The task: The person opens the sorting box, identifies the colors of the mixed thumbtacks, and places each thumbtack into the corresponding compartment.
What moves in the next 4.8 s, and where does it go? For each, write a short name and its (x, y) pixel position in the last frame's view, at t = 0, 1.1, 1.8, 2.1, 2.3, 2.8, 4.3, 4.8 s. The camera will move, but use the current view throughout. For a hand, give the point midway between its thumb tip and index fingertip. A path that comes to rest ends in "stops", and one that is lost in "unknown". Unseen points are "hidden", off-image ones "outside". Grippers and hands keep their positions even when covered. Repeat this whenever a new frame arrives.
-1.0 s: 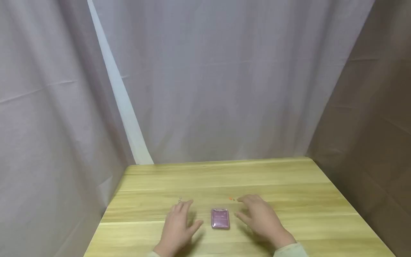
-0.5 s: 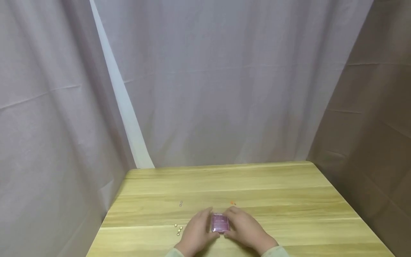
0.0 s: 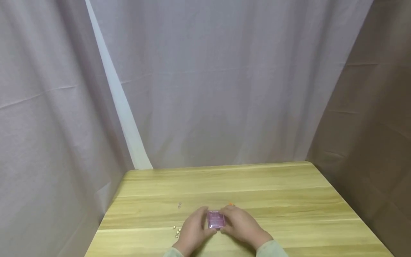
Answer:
green thumbtack: hidden hidden hidden hidden hidden hidden (235, 213) (222, 215)
left hand: (218, 217) (217, 215) (216, 215) (217, 215) (217, 215) (195, 217) (191, 223) (190, 224)
right hand: (226, 219) (225, 206) (226, 203) (225, 204) (228, 202) (250, 219) (242, 215) (228, 217)

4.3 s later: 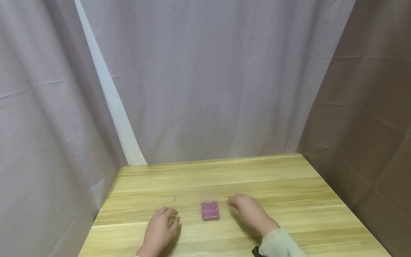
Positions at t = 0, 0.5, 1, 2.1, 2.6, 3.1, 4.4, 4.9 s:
green thumbtack: (229, 205) (216, 207) (212, 212) (214, 215) stops
green thumbtack: hidden hidden hidden hidden hidden hidden (224, 208) (215, 209)
right hand: (235, 206) (222, 208) (218, 210) (249, 215) (248, 221) (248, 220) (232, 208) (222, 210)

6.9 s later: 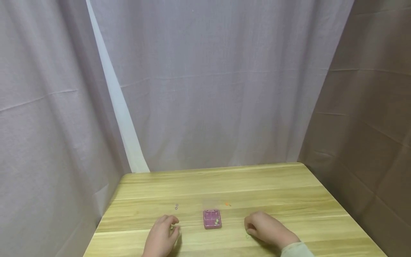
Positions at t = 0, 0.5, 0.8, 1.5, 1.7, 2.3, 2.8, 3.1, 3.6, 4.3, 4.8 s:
green thumbtack: (247, 230) (238, 221) (226, 217) (215, 220) stops
green thumbtack: hidden hidden hidden hidden hidden hidden (244, 237) (243, 237) (244, 233) (214, 219) (214, 221)
right hand: (255, 230) (246, 223) (233, 218) (221, 219) (223, 220) (250, 232) (252, 236) (251, 237) (252, 232) (220, 218) (220, 219)

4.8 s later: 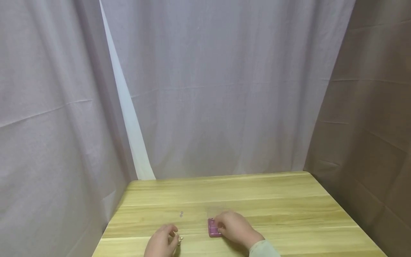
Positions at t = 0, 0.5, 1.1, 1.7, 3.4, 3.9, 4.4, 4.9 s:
gold thumbtack: hidden (176, 235) (176, 235) hidden hidden (213, 231) stops

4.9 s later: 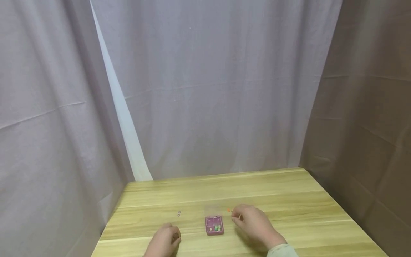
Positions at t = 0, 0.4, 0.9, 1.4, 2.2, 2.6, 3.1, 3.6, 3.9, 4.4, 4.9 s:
gold thumbtack: hidden (180, 237) (182, 233) (203, 222) (210, 226) stops
gold thumbtack: hidden hidden hidden hidden hidden hidden (181, 234) (189, 225) (203, 219) (209, 223) (214, 226)
left hand: (188, 238) (188, 239) (189, 233) (209, 222) (210, 221) (188, 226) (188, 234) (195, 225) (209, 220) (223, 223) (198, 220)

